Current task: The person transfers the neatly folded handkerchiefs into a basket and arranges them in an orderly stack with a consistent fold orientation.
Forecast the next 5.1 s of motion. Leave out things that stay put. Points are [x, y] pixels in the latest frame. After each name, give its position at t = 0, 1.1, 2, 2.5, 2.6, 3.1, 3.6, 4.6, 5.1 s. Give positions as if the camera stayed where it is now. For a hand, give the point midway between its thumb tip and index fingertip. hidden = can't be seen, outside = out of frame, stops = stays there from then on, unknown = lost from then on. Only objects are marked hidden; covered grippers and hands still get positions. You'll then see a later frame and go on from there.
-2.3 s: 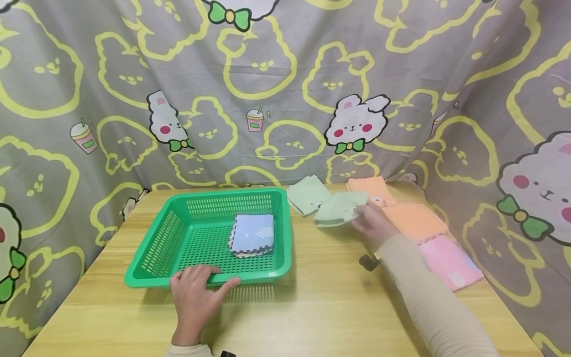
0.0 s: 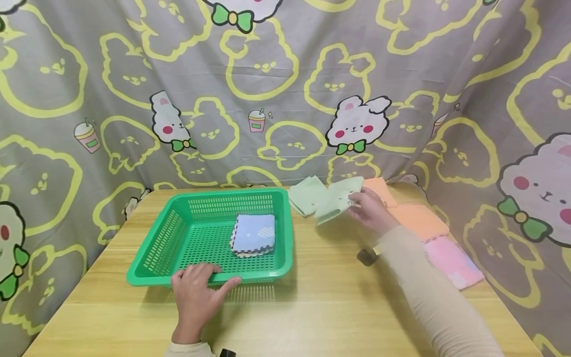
light green folded handkerchief: [338, 199] [333, 192] [324, 188] [318, 187] [317, 186] [312, 184] [302, 187] [291, 193] [288, 195]
left hand: [228, 279] [226, 279] [204, 285] [209, 337] [206, 328] [200, 278] [220, 273] stops
right hand: [350, 193] [344, 187] [336, 181] [331, 180] [330, 179] [325, 176] [314, 176] [301, 183] [298, 183]

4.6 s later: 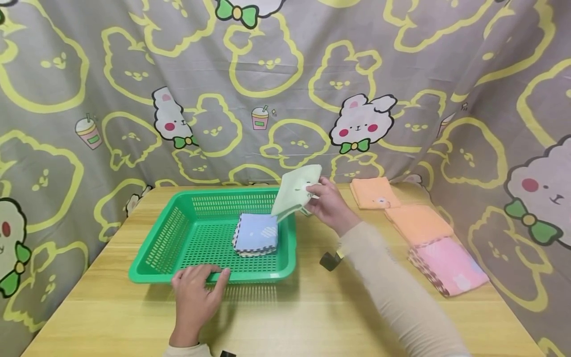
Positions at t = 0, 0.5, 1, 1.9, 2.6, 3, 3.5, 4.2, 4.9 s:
light green folded handkerchief: [295, 192] [293, 194] [288, 195] [275, 198] [269, 201] [266, 202] [259, 206] [249, 213] [250, 225]
right hand: [306, 183] [303, 182] [298, 186] [286, 190] [279, 192] [276, 194] [270, 197] [256, 203] [257, 207]

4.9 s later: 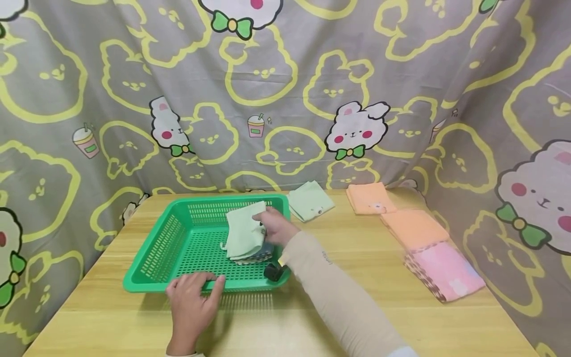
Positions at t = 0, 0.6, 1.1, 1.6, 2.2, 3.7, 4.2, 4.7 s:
right hand: [253, 213] [247, 215] [253, 213] [254, 210] [256, 207] [347, 196] [389, 221] [364, 201]

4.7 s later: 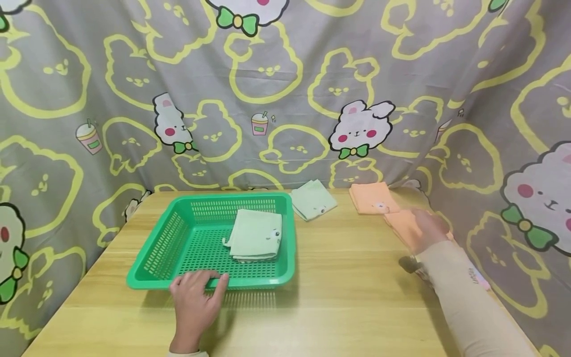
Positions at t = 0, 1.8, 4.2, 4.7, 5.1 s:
orange folded handkerchief: [412, 227] [408, 215] hidden [397, 203] [393, 202]
right hand: [367, 200] [417, 215] unknown

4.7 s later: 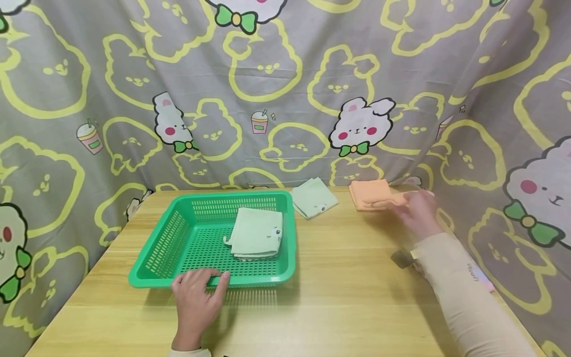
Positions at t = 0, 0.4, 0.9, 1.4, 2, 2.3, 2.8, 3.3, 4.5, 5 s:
orange folded handkerchief: [397, 200] [393, 199] [387, 198] [379, 197] [372, 194] [365, 193] [359, 192] [353, 192] [338, 190] [332, 190]

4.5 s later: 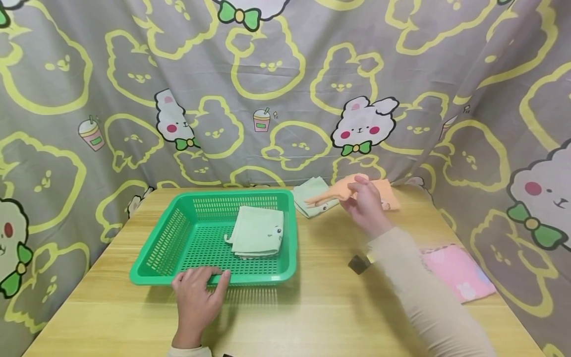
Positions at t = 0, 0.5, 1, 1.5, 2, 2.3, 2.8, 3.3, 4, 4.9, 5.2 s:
orange folded handkerchief: [340, 189] [334, 190] [329, 190] [325, 190] [319, 190] [317, 191] [311, 190] [306, 190] [297, 191] [285, 193] [284, 194]
right hand: [352, 181] [347, 181] [342, 182] [338, 181] [332, 179] [328, 180] [323, 180] [317, 180] [309, 181] [296, 181] [294, 181]

